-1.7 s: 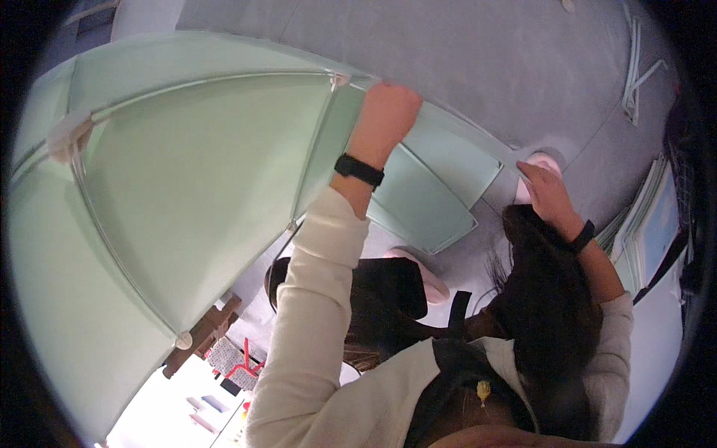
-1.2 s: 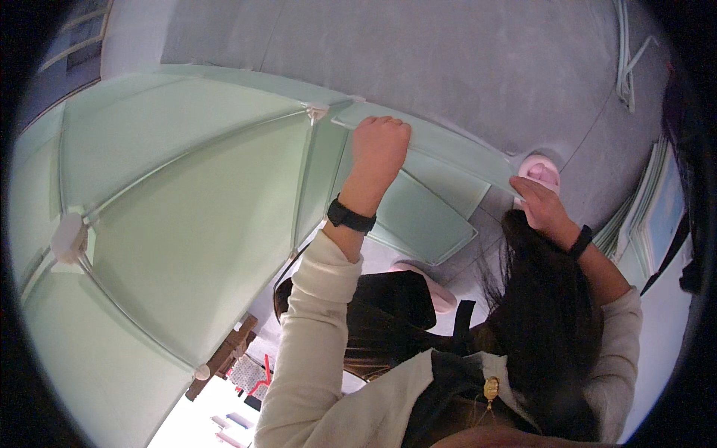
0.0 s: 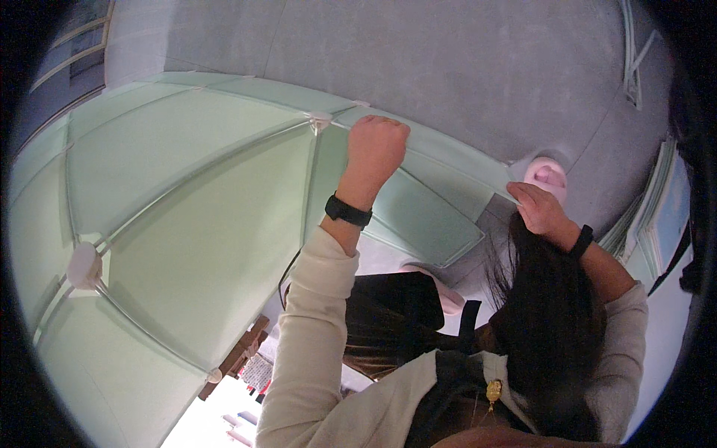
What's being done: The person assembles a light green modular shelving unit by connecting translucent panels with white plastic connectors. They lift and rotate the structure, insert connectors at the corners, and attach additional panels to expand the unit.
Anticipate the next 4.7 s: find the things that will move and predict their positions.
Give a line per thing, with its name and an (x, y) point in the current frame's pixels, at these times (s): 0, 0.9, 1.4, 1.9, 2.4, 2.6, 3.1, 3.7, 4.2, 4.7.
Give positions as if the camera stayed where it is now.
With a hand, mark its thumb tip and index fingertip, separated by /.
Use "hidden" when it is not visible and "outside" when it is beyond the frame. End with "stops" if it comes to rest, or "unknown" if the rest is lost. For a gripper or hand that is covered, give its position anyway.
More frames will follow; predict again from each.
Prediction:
light green modular shelving unit: (179, 224) (179, 224) (157, 215) (146, 219) (145, 226) (141, 230) (117, 295) (167, 226) (109, 300) (109, 294)
translucent light green panel: (435, 146) (432, 146) (418, 145) (420, 152) (419, 149) (421, 148) (415, 141) (419, 144) (394, 144) (393, 146)
left hand: (397, 137)/(396, 139) (388, 144)/(403, 127) (311, 129)/(301, 122) (312, 141)/(295, 130) (313, 137)/(299, 126) (325, 148)/(315, 126) unknown
right hand: (521, 206)/(511, 187) (513, 204)/(505, 187) (489, 199)/(487, 181) (483, 208)/(481, 190) (481, 205)/(482, 190) (485, 205)/(484, 187) (494, 195)/(482, 175) (480, 204)/(474, 187) (470, 197)/(461, 182) (483, 200)/(468, 179)

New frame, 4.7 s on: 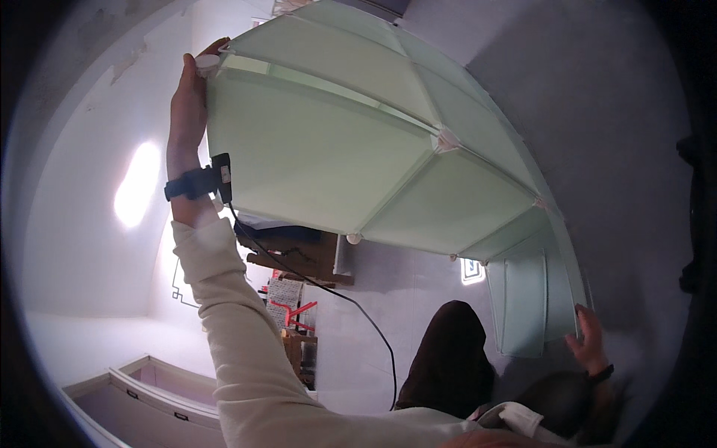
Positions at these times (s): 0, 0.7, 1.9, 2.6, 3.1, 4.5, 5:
light green modular shelving unit: (375, 146) (361, 125) (346, 207) (344, 215) (341, 221) (384, 167) (370, 215)
translucent light green panel: (568, 258) (563, 288) stops
left hand: (189, 54)/(226, 42) (254, 81)/(245, 60) (237, 90)/(231, 86) (209, 71)/(224, 87) (221, 83)/(244, 98) (231, 78)/(251, 84) (221, 63)/(246, 74)
right hand: (575, 331)/(580, 313) (421, 295)/(455, 271) (255, 67)/(268, 74) (274, 52)/(274, 46) (263, 64)/(264, 48) (302, 16)/(301, 19) unknown

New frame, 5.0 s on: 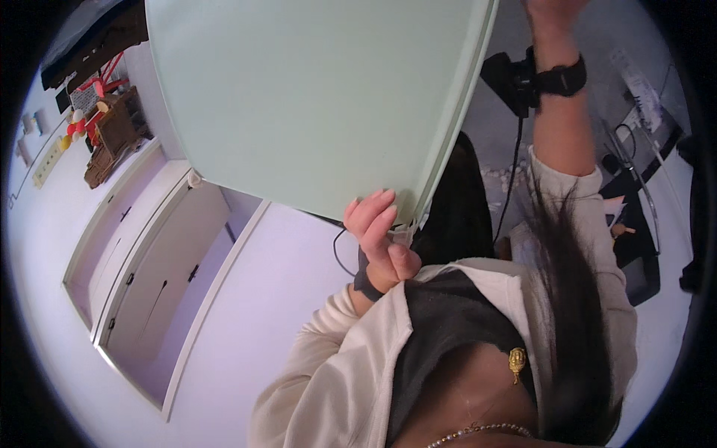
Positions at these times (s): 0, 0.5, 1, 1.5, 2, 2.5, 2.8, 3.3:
light green modular shelving unit: (319, 95) (359, 122) (332, 112) (350, 124) (342, 127) (355, 126) (349, 135) (313, 147)
left hand: (391, 246)/(383, 207) (382, 231)/(373, 191) (390, 232)/(379, 221) (380, 229)/(375, 220) (377, 227)/(373, 219) (363, 229)/(378, 207) (367, 220)/(378, 187) (365, 209)/(390, 196)

